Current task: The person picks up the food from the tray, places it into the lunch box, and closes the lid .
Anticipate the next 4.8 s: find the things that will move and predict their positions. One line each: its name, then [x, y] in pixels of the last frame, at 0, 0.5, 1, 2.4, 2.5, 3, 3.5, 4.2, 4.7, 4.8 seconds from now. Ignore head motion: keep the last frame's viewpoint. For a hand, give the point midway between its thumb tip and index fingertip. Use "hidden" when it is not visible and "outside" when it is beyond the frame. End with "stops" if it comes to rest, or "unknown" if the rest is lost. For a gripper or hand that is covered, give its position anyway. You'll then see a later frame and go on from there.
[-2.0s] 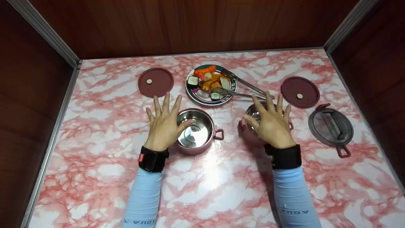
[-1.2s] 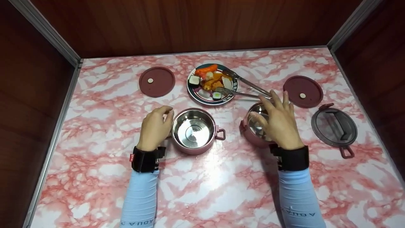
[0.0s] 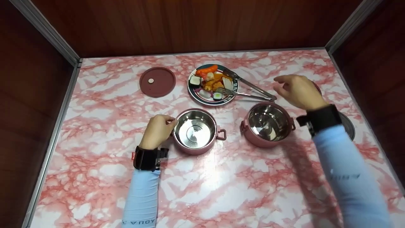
metal tongs: [246, 89] [246, 89] [244, 87] [259, 83] [258, 89] [248, 98] [242, 94] [242, 94] [246, 91] [245, 92]
pale green flat food piece: [228, 83] [228, 83] [228, 83] [228, 83] [228, 83] [228, 83] [228, 83] [229, 83] [231, 76] [230, 73]
right hand: [276, 82] [260, 84] [254, 94] [266, 94] [266, 99] [259, 107] [252, 104] stops

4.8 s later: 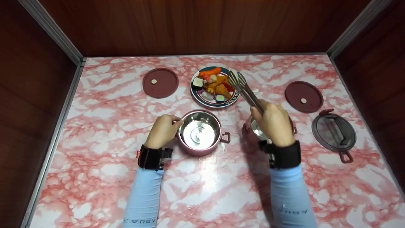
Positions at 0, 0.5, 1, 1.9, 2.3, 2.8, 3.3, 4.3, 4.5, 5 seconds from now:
metal tongs: [249, 95] [243, 107] [234, 118] [220, 137] [222, 132] [230, 124] [234, 121] [250, 108] [257, 99] [250, 88]
pale green flat food piece: [234, 76] [220, 84] [207, 99] [195, 133] stops
right hand: [258, 109] [253, 113] [244, 124] [232, 142] [238, 138] [244, 129] [249, 128] [265, 117] [270, 106] [262, 93]

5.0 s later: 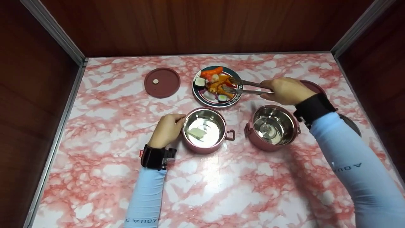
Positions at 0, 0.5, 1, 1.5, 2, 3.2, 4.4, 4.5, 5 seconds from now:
metal tongs: [252, 88] [249, 91] [247, 91] [248, 94] [250, 95] [253, 95] [225, 129] stops
fried chicken drumstick: [223, 90] [223, 90] [223, 90] [223, 90] [225, 90] [227, 82] [200, 118] [200, 119] [200, 122]
right hand: [265, 93] [262, 95] [261, 96] [262, 99] [261, 102] [264, 105] [242, 135] stops

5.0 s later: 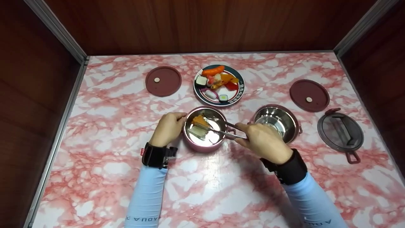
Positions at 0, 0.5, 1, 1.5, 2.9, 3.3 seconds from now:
metal tongs: [224, 128] [226, 127] [235, 117] [246, 98] [243, 57] [233, 60]
right hand: [240, 133] [241, 130] [249, 120] [264, 109] [258, 52] [244, 57]

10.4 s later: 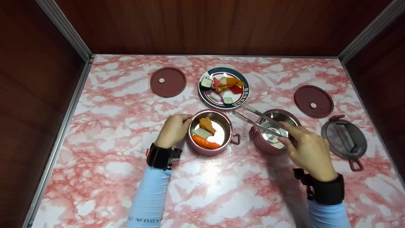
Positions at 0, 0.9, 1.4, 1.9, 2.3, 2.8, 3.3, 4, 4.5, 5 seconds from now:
metal tongs: [263, 121] [262, 76] [247, 77] [242, 78] [242, 78] [244, 78] [245, 79] [252, 79] stops
pink and cream food piece: [221, 81] [221, 81] [221, 81] [221, 81] [221, 81] [220, 77] [221, 77] [223, 77] [221, 75] [221, 72]
right hand: [283, 128] [277, 78] [261, 78] [256, 78] [258, 79] [261, 81] [259, 82] [266, 83] [262, 85] [261, 84]

